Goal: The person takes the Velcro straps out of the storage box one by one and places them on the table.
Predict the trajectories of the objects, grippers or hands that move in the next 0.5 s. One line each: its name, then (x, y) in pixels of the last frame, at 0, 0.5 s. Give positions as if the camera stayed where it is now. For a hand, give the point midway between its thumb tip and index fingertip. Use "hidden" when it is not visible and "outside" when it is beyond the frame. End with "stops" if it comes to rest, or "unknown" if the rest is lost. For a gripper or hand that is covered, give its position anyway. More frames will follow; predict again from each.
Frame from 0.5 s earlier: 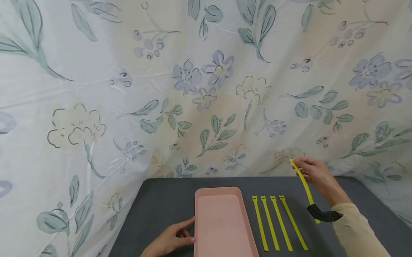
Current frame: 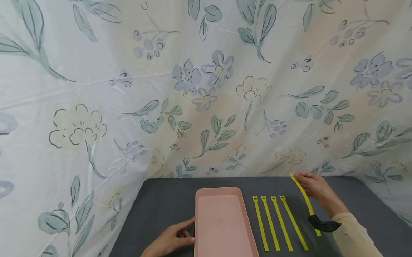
yellow Velcro strap: (308, 203) (306, 212)
right hand: (296, 175) (294, 184)

